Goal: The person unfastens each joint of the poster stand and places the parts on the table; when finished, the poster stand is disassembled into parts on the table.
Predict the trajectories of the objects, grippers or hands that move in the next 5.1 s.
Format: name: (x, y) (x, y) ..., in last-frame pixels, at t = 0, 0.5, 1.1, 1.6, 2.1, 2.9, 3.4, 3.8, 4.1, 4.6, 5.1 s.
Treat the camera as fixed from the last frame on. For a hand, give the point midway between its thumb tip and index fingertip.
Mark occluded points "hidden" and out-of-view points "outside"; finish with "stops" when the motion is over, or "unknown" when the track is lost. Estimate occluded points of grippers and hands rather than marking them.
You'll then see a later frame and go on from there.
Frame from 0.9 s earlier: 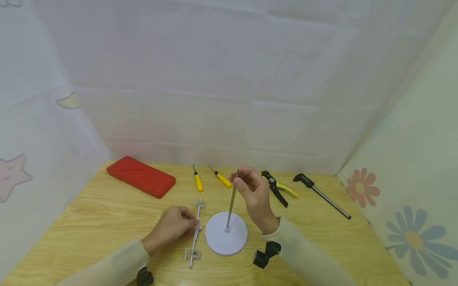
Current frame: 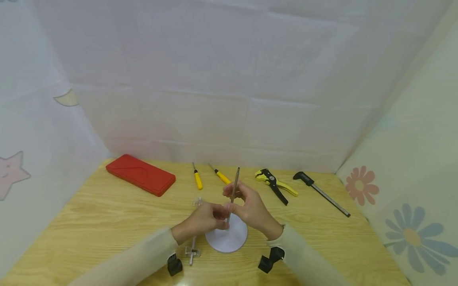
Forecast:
right hand: (218, 198) (218, 206) (221, 210) (221, 208) stops

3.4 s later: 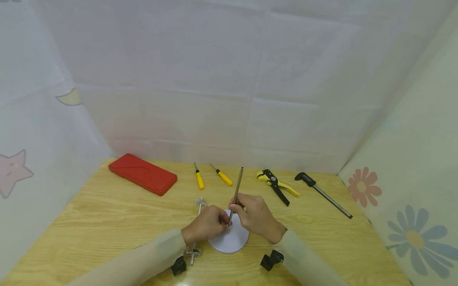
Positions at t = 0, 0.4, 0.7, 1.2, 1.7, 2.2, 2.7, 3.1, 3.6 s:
long metal rod: (236, 197) (236, 196) (235, 198) (237, 196) (236, 196) (236, 196) (236, 195) (243, 188) (253, 181)
right hand: (223, 207) (224, 207) (223, 207) (225, 206) (224, 206) (224, 205) (224, 205) (231, 197) (238, 189)

